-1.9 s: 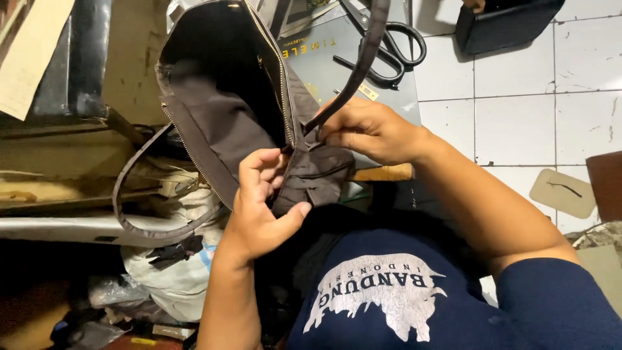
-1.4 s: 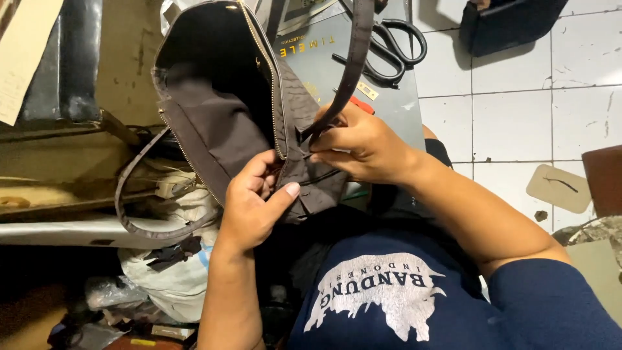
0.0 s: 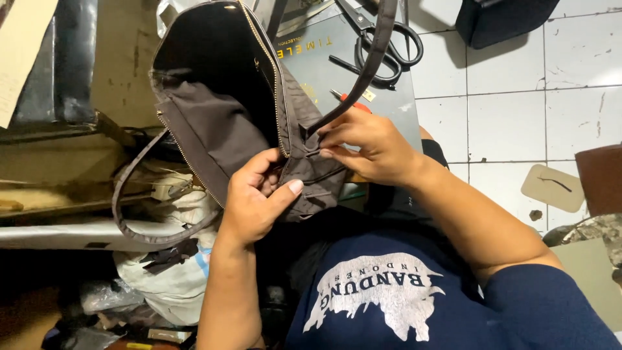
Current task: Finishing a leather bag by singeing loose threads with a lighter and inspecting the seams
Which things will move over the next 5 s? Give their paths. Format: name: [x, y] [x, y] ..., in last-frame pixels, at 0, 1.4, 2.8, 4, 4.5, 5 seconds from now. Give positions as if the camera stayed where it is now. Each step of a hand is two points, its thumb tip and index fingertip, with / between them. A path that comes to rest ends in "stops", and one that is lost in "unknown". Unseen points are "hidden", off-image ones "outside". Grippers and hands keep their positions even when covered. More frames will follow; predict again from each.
left hand: [301, 184]/[295, 155] [301, 198]/[292, 156] [308, 201]/[303, 156] [312, 209]/[303, 158] [309, 203]/[293, 157] [305, 194]/[303, 160]
right hand: [324, 149]/[324, 146] [348, 154]/[342, 140] [338, 152]/[326, 144] [321, 156]/[320, 145] [334, 205]/[329, 184] [336, 215]/[332, 208]

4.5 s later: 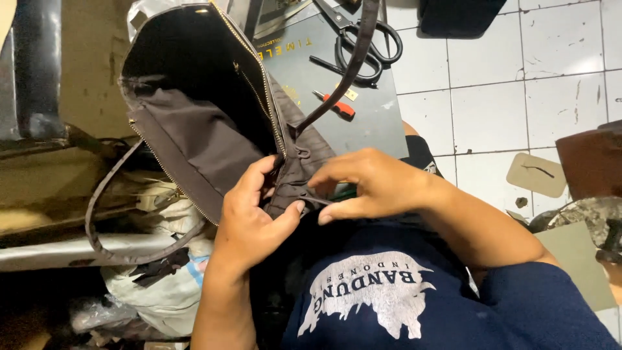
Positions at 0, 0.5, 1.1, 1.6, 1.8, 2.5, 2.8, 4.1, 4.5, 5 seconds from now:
brown leather zip bag: [224, 119] [226, 122] [226, 123] [222, 121] [222, 131] [224, 150] [226, 154] [215, 123] stops
left hand: [298, 207]/[278, 162] [292, 199]/[288, 164] [292, 202]/[284, 162] [288, 204]/[276, 162] [286, 214]/[271, 166] [265, 192]/[263, 166] [265, 193]/[261, 163] [242, 304]/[231, 276] [285, 254]/[284, 239] [315, 219]/[317, 217]
right hand: [322, 209]/[316, 188] [325, 219]/[320, 212] [339, 219]/[309, 194] [352, 181]/[337, 175] [353, 166]/[345, 160] [348, 177]/[344, 168] [351, 173]/[347, 169] [345, 155]/[340, 153] [349, 155]/[345, 150] [385, 159]/[417, 121]

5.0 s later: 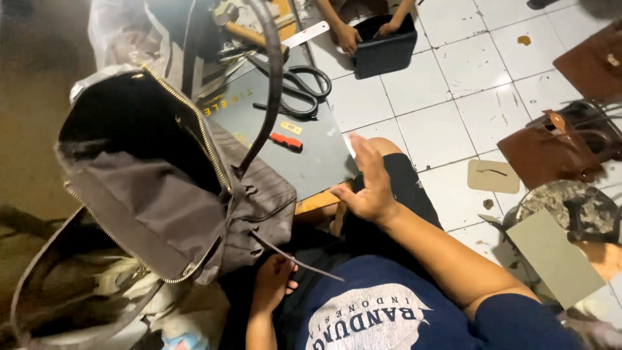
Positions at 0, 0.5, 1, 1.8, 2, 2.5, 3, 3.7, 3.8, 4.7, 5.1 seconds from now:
brown leather zip bag: [175, 177] [175, 177] [175, 177] [175, 177] [175, 177] [175, 177] [133, 182] [147, 180] [143, 179] [148, 182] [149, 188]
left hand: [289, 262]/[291, 260] [272, 254]/[270, 261] [241, 316]/[234, 310] [284, 250]/[278, 241] [300, 240]/[292, 232] [309, 277]/[310, 253] [201, 250]/[165, 209] [213, 249]/[209, 214] [209, 251]/[203, 209] [222, 249]/[207, 206] [221, 253]/[205, 217]
right hand: [335, 185]/[354, 144] [359, 193]/[389, 160] [357, 187]/[351, 170] [351, 184]/[347, 175] [352, 178]/[351, 171] [379, 154]/[380, 152] [247, 228]/[236, 201] [241, 243]/[225, 197] [242, 272]/[227, 194] [259, 274]/[221, 210] [254, 278]/[231, 211]

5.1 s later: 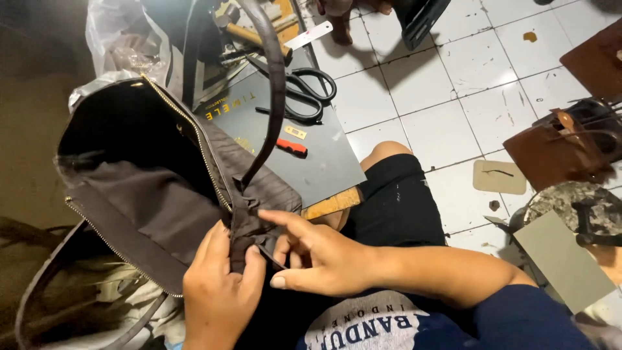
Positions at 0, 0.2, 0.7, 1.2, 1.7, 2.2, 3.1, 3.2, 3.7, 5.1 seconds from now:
left hand: [251, 252]/[236, 217] [254, 256]/[238, 218] [252, 259]/[238, 224] [255, 262]/[248, 229] [255, 263]/[245, 229] [248, 259]/[236, 217] [250, 267]/[245, 225] [253, 269]/[242, 214] [246, 255]/[244, 226] [235, 231]/[227, 210]
right hand: [284, 278]/[261, 211] [282, 266]/[260, 205] [273, 263]/[255, 212] [273, 266]/[257, 206] [281, 256]/[253, 222] [287, 282]/[253, 209] [280, 273]/[246, 208] [280, 276]/[247, 210] [277, 281]/[242, 219] [250, 227]/[251, 223]

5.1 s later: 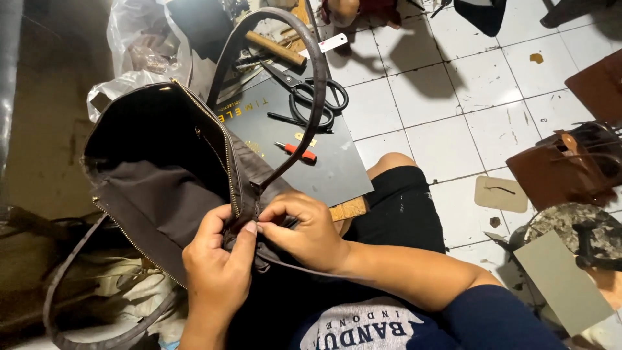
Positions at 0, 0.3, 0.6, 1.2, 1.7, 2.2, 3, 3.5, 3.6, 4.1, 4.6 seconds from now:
large black scissors: [306, 93] [306, 93] [306, 93] [306, 93] [306, 93] [306, 93] [305, 93] [292, 95] [291, 91] [281, 86] [281, 86]
right hand: [263, 227]/[265, 222] [262, 226]/[265, 224] [266, 229]/[266, 224] [259, 227]/[262, 218] [302, 176]/[299, 173] [315, 147]/[318, 140] [328, 111]/[333, 101] [314, 109]/[316, 99] [316, 104]/[318, 95] [302, 130]/[303, 130] [306, 127]/[304, 125]

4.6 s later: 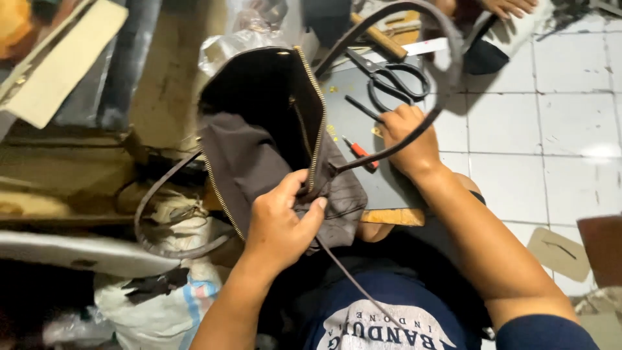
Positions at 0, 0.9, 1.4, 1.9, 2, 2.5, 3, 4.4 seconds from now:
brown leather zip bag: [277, 151] [278, 138] [280, 137] [273, 140] [273, 139] [278, 142] stops
small red-handled screwdriver: [362, 154] [362, 154] [362, 154] [376, 162] [378, 181] [356, 197] [355, 191] [358, 185]
left hand: [323, 204]/[318, 178] [320, 197]/[313, 172] [320, 196]/[313, 172] [320, 194]/[313, 167] [321, 193]/[313, 165] [324, 196]/[316, 165] [326, 198]/[321, 168] [322, 206]/[319, 175]
right hand: [386, 125]/[385, 122] [367, 153]/[370, 151] [369, 150]/[373, 146] [371, 171]/[375, 162] [379, 190]/[377, 174] [360, 205]/[352, 190] [365, 195]/[353, 191] [355, 198]/[346, 187]

